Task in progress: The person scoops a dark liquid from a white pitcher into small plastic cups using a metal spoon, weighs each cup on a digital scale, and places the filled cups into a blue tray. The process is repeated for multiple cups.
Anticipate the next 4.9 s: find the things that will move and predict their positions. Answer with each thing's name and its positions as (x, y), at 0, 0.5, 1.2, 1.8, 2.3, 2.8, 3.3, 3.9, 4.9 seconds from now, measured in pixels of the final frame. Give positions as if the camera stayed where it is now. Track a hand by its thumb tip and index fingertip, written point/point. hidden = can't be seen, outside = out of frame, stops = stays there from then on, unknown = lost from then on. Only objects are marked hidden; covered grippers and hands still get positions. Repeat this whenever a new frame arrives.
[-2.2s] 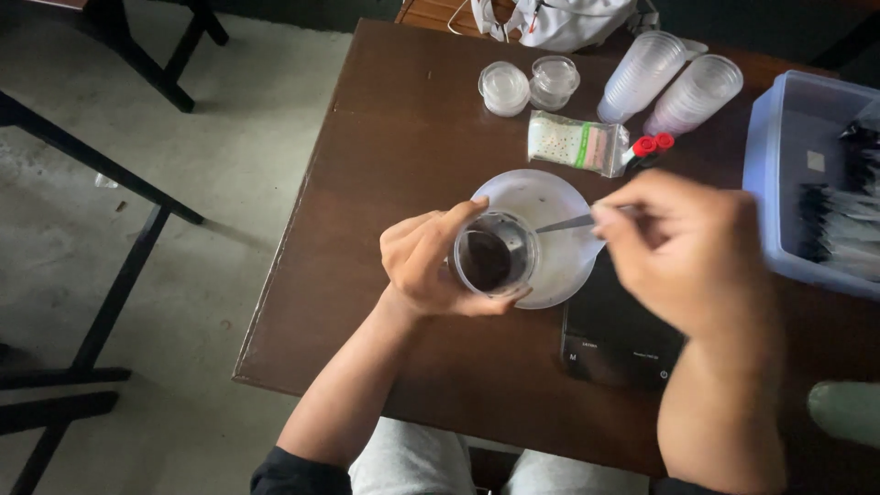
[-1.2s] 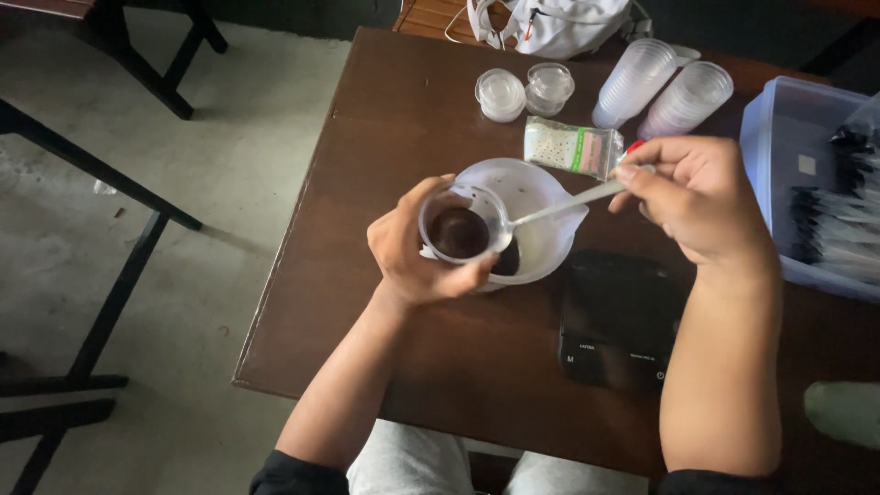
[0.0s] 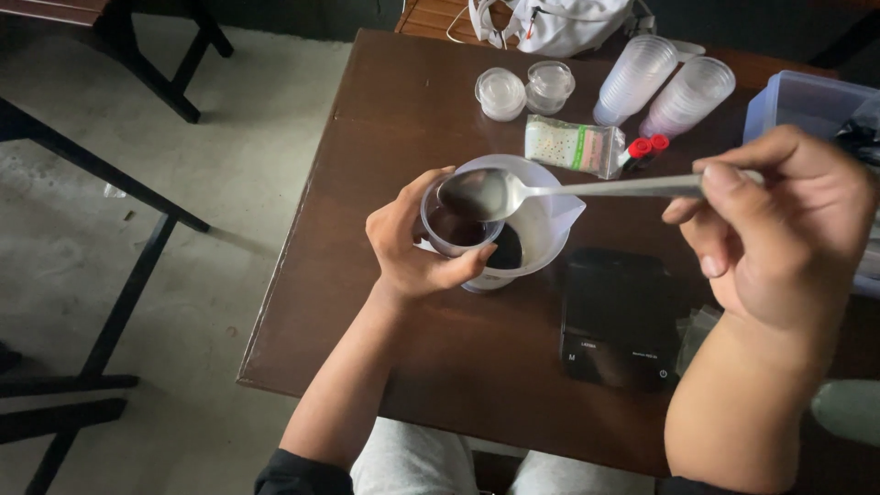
small clear plastic cup of dark liquid: (459, 216) (459, 215) (453, 215) (455, 215) (446, 212) (454, 216) (527, 349) (625, 398) (460, 225)
metal spoon: (591, 190) (564, 199) (528, 231) (531, 227) (531, 227) (531, 227) (531, 227) (531, 227) (521, 237)
left hand: (492, 239)/(446, 178) (488, 241)/(445, 176) (478, 254)/(452, 181) (482, 253)/(450, 187) (486, 255)/(449, 185) (490, 252)/(451, 182) (541, 413)/(524, 310) (635, 467)/(638, 363) (497, 251)/(452, 190)
right hand: (714, 171)/(710, 181) (703, 200)/(715, 204) (547, 202)/(546, 207) (650, 330)/(669, 331) (624, 390)/(658, 371) (642, 393)/(696, 373) (655, 408)/(715, 389) (610, 434)/(708, 335) (540, 222)/(551, 219)

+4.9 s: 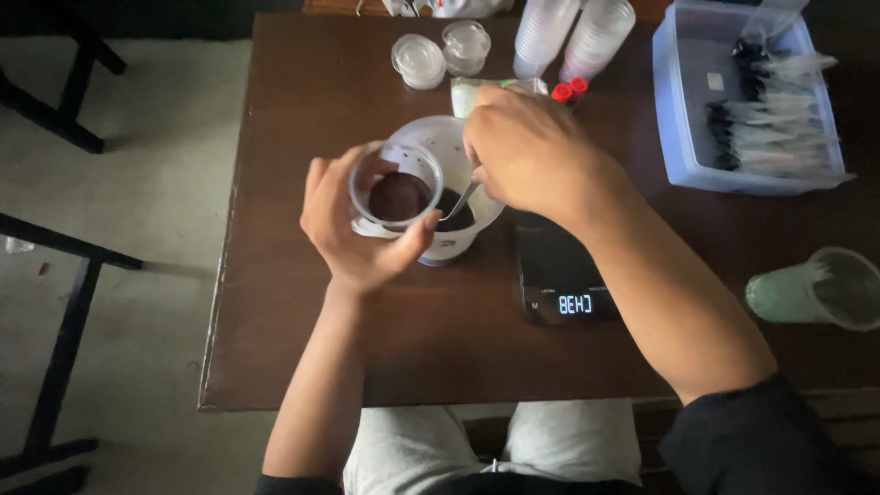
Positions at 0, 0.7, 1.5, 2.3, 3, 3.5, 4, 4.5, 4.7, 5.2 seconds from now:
small clear plastic cup of dark liquid: (396, 187) (396, 194) (393, 191) (394, 191) (397, 188) (390, 191) (391, 193) (425, 223) (442, 224) (594, 188)
metal spoon: (465, 197) (473, 181) (505, 162) (553, 105) (515, 149) (560, 102) (472, 202) (439, 174) stops
left hand: (438, 207)/(381, 154) (442, 216)/(376, 159) (437, 206)/(371, 157) (430, 210)/(379, 156) (431, 210)/(382, 158) (425, 211)/(376, 156) (439, 225)/(377, 155) (469, 253)/(406, 177) (468, 283)/(415, 177) (238, 187)/(295, 161)
right hand: (480, 178)/(490, 172) (481, 149)/(474, 152) (543, 107)/(537, 121) (666, 59)/(653, 76) (614, 107)/(606, 117) (709, 77)/(698, 89) (474, 165)/(473, 171) (436, 279)/(445, 149) (427, 271)/(444, 150) (574, 226)/(594, 143)

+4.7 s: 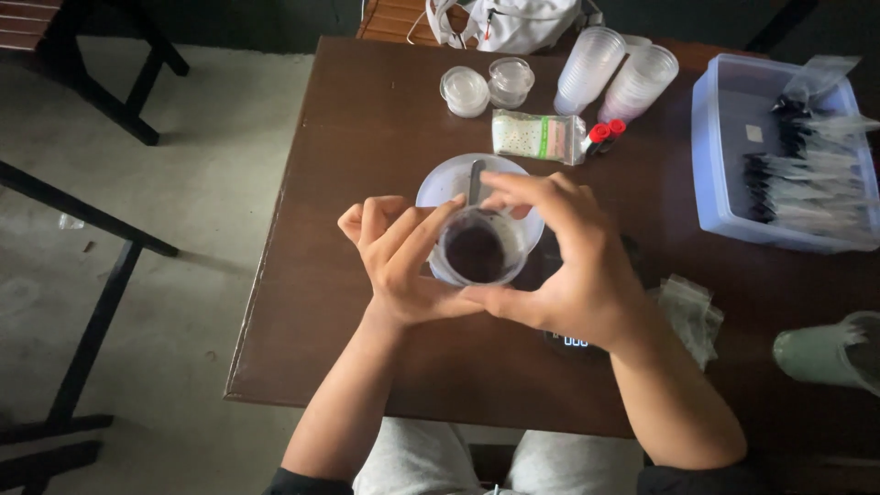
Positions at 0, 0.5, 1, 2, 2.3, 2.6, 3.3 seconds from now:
small clear plastic cup of dark liquid: (481, 247) (626, 227) (624, 264) (630, 262) (630, 262) (630, 262) hidden
metal spoon: (474, 186) (474, 186) (474, 186) (474, 186) (474, 186) (472, 210) (540, 233)
white plastic pitcher: (478, 220) (478, 220) (478, 220) (478, 220) (478, 220) (472, 223) (520, 243)
left hand: (499, 305)/(458, 201) (293, 195)/(343, 175) (310, 165)/(356, 183) (307, 165)/(351, 185) (347, 185)/(382, 214) (422, 238)/(409, 270) (492, 264)/(447, 263)
right hand: (461, 290)/(489, 180) (602, 261)/(628, 184) (602, 297)/(623, 227) (662, 265)/(677, 205) (495, 211)/(522, 148) (473, 188)/(476, 163) (578, 210)/(563, 215)

